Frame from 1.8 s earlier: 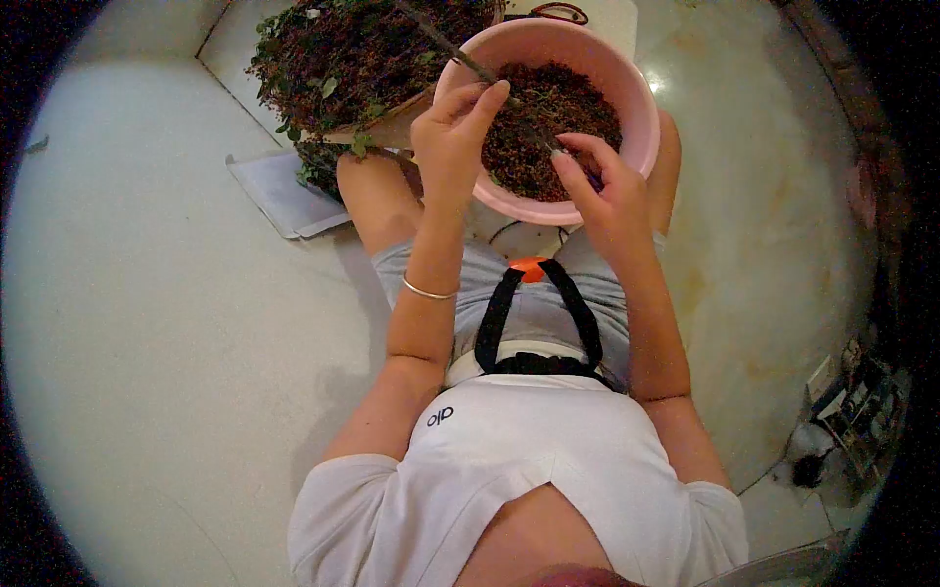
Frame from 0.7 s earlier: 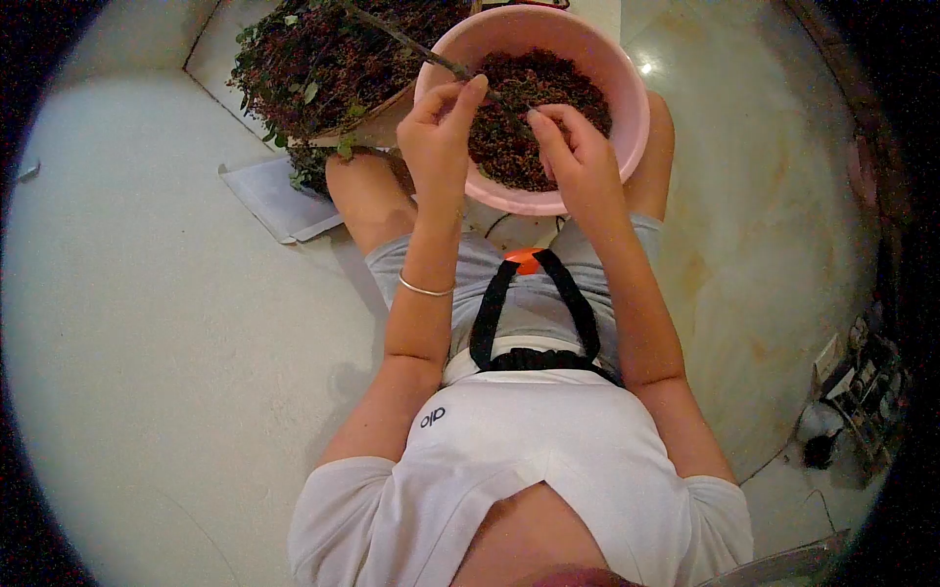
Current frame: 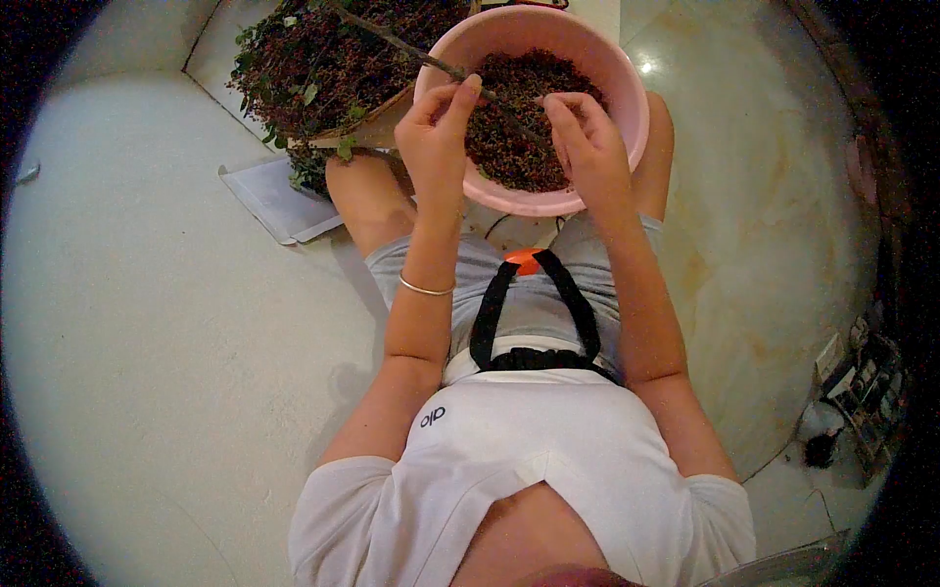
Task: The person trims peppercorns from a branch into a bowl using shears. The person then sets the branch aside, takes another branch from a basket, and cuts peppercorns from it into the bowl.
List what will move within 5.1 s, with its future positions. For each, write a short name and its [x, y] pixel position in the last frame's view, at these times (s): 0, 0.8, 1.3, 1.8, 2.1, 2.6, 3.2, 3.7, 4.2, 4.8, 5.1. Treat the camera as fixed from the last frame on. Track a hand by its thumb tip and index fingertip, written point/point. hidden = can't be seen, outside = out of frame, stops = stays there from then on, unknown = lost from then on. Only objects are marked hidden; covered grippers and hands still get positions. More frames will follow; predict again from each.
thorny peppercorn branch: [426, 59] [467, 41] [466, 43] [465, 43] [470, 45] [468, 44] [471, 43] [476, 45] [414, 50] [343, 79] [355, 80]
small metal shears: hidden [570, 126] [581, 127] [567, 126] [562, 126] [566, 127] [572, 129] [562, 124] [617, 140] [567, 145] [570, 143]
left hand: [475, 81]/[472, 89] [503, 70]/[494, 76] [505, 71]/[494, 78] [504, 73]/[493, 80] [507, 72]/[496, 80] [508, 71]/[501, 81] [506, 69]/[497, 80] [510, 72]/[498, 79] [433, 55]/[435, 64] [345, 82]/[354, 72] [366, 88]/[372, 80]
right hand: [550, 103]/[547, 104] [563, 121]/[572, 105] [572, 124]/[584, 110] [559, 129]/[571, 110] [557, 132]/[568, 113] [553, 130]/[574, 114] [564, 130]/[579, 118] [558, 125]/[584, 126] [601, 134]/[615, 120] [531, 133]/[551, 125] [535, 133]/[548, 130]

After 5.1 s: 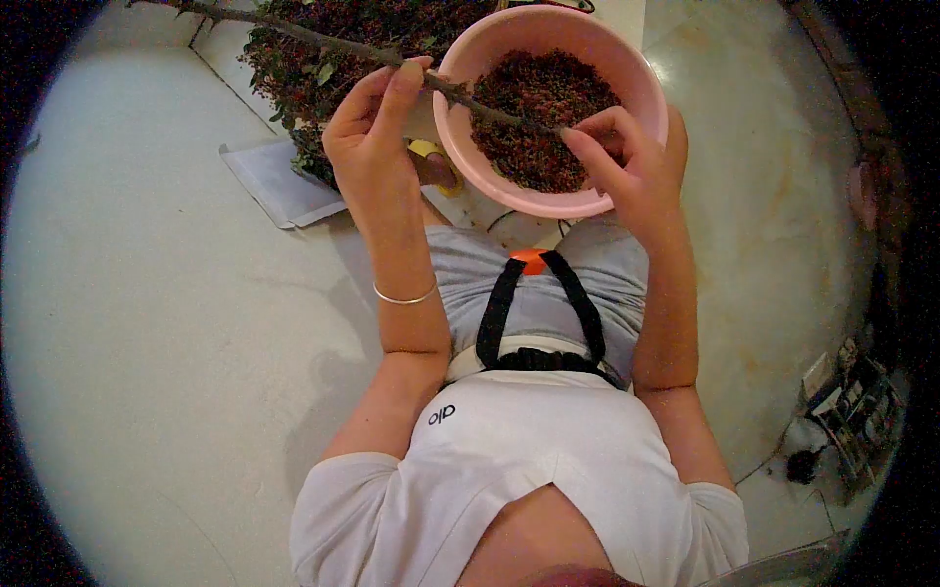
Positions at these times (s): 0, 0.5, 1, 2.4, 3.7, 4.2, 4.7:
thorny peppercorn branch: [391, 59] [423, 54] [403, 55] [394, 65] [392, 70] [384, 67] [391, 70]
left hand: [404, 68]/[408, 62] [467, 85]/[453, 69] [450, 82]/[438, 85] [458, 84]/[453, 77] [450, 92]/[451, 80] [436, 90]/[440, 83] [448, 92]/[447, 81]
right hand: [570, 134]/[580, 132] [567, 128]/[588, 125] [573, 110]/[574, 129] [594, 124]/[596, 131] [595, 124]/[599, 143] [610, 117]/[608, 133] [603, 134]/[605, 142]

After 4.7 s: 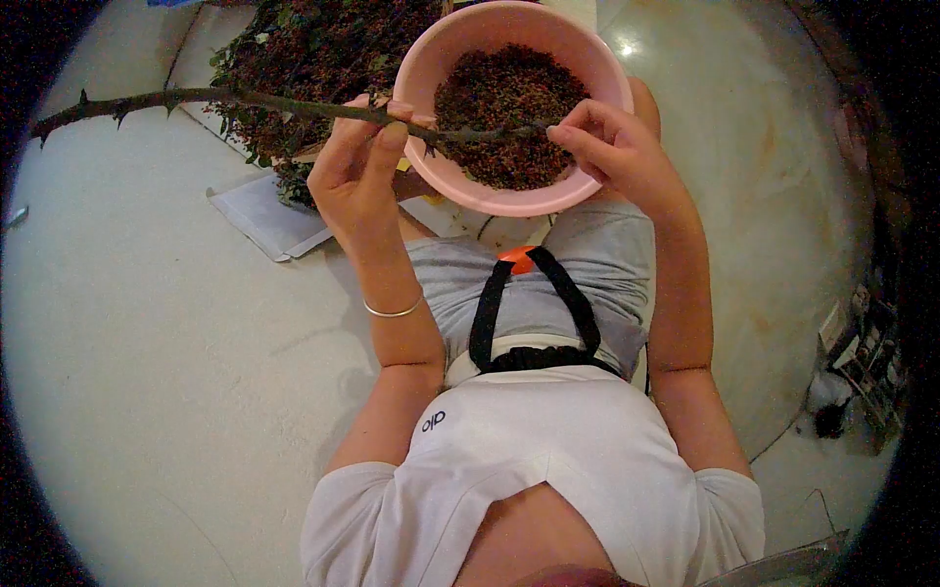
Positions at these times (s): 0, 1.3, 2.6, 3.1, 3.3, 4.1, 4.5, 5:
thorny peppercorn branch: [332, 110] [378, 75] [418, 73] [412, 65] [386, 75] [329, 91] [319, 116] [339, 102]
small metal shears: hidden [545, 159] hidden hidden hidden [566, 218] [560, 183] [574, 171]
left hand: [389, 119]/[387, 108] [381, 82]/[383, 74] [450, 138]/[464, 120] [463, 142]/[474, 127] [431, 110]/[434, 92] [411, 113]/[404, 102] [417, 124]/[399, 118] [432, 123]/[412, 118]
right hand: [553, 128]/[559, 135] [541, 169]/[553, 146] [526, 161]/[528, 156] [521, 161]/[520, 160] [549, 158]/[541, 154] [539, 227]/[548, 192] [540, 192]/[551, 159] [549, 170]/[550, 150]

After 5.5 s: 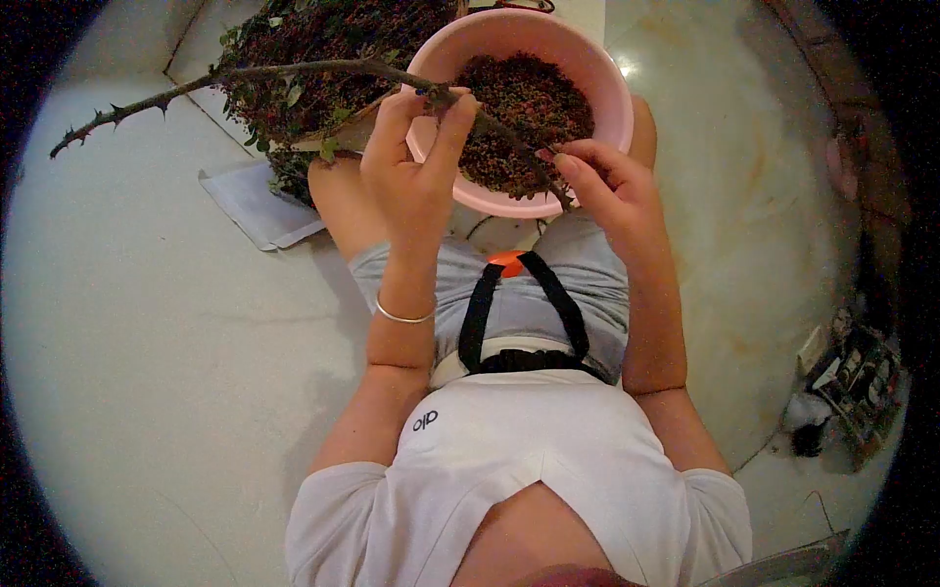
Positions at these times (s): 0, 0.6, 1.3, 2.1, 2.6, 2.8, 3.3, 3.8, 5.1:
thorny peppercorn branch: [374, 68] [383, 58] [350, 91] [373, 90] [379, 68] [391, 68] [384, 84] [384, 90] [363, 90]
small metal shears: [590, 170] [580, 163] [568, 155] [583, 145] hidden hidden hidden hidden hidden
left hand: [466, 104]/[452, 97] [455, 92]/[445, 89] [439, 95]/[417, 96] [463, 103]/[448, 100] [458, 96]/[445, 89] [465, 98]/[457, 90] [477, 114]/[473, 106] [480, 118]/[475, 107] [469, 108]/[468, 100]
right hand: [561, 160]/[551, 153] [547, 157]/[545, 152] [558, 161]/[558, 144] [549, 132]/[544, 128] [566, 126]/[549, 139] [567, 130]/[558, 139] [568, 147]/[556, 157] [558, 152]/[552, 148] [561, 129]/[548, 132]

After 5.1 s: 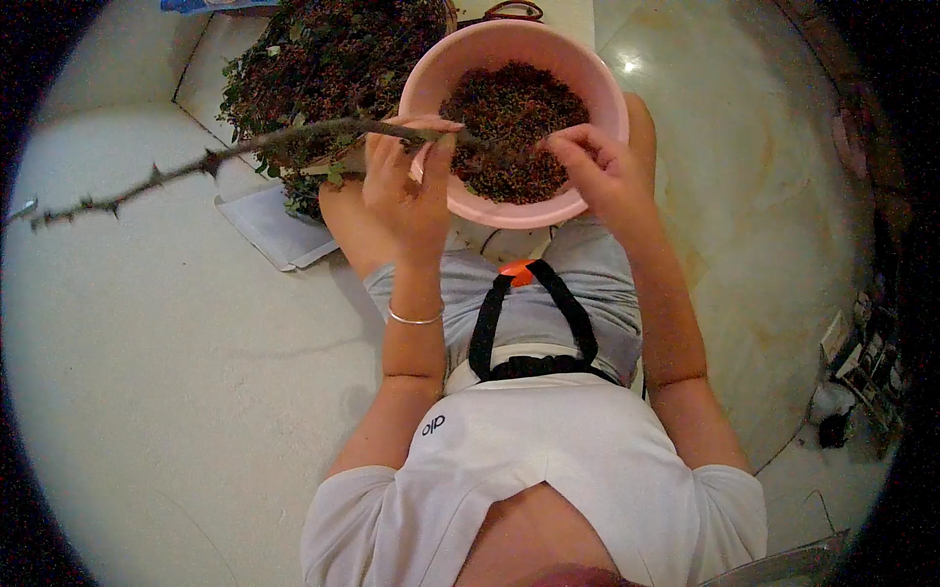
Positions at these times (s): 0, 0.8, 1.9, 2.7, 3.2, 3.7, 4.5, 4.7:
thorny peppercorn branch: [352, 125] [339, 143] [346, 107] [366, 89] [371, 93] [391, 90] [370, 108] [365, 103]
small metal shears: hidden [557, 165] [569, 148] [541, 164] [539, 169] [540, 172] [575, 186] [562, 196]
left hand: [455, 132]/[453, 124] [451, 141]/[448, 132] [426, 124]/[422, 118] [445, 125]/[437, 114] [451, 132]/[443, 120] [468, 138]/[462, 126] [387, 109]/[399, 110] [389, 107]/[393, 108]
right hand: [550, 142]/[539, 146] [558, 173]/[558, 154] [561, 150]/[571, 134] [539, 172]/[545, 146] [537, 175]/[543, 148] [537, 175]/[546, 166] [559, 193]/[562, 170] [549, 205]/[554, 170]

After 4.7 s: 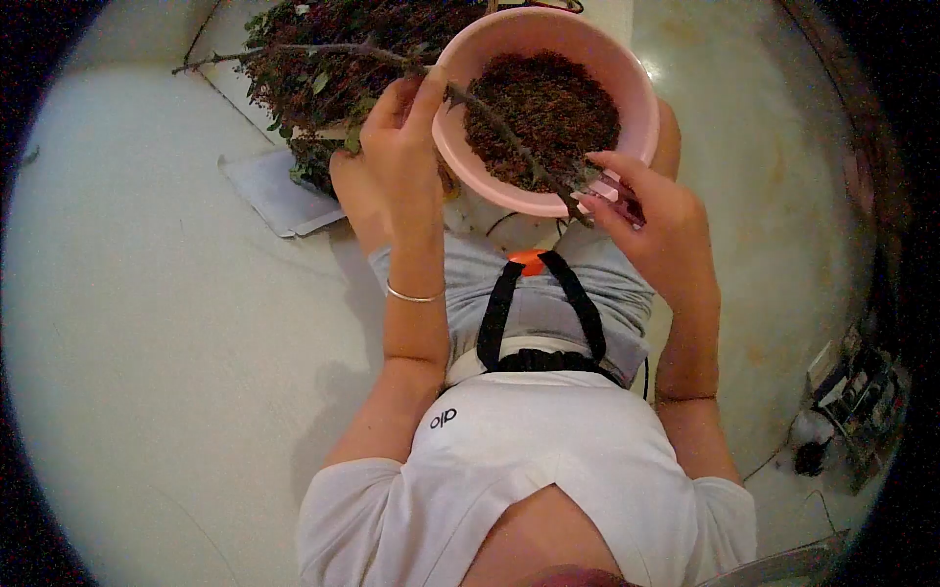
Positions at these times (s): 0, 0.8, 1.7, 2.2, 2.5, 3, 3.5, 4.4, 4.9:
thorny peppercorn branch: [411, 65] [436, 35] outside [443, 7] [431, 11] [424, 35] [398, 57] [397, 37] [373, 40]
small metal shears: [605, 191] hidden hidden hidden [577, 113] [630, 156] [612, 144] [579, 124] [587, 133]
left hand: [438, 72]/[439, 75] [475, 53]/[465, 53] [513, 25]/[488, 17] [507, 36]/[485, 29] [494, 32]/[471, 31] [426, 27]/[428, 28] [392, 52]/[383, 43] [459, 43]/[441, 39] [409, 35]/[401, 37]
right hand: [592, 198]/[600, 164] [606, 182]/[608, 172] [579, 95]/[591, 83] [570, 91]/[584, 99] [575, 118]/[589, 104] [595, 142]/[597, 133] [582, 135]/[573, 130] [571, 123]/[590, 114] [576, 132]/[593, 126]

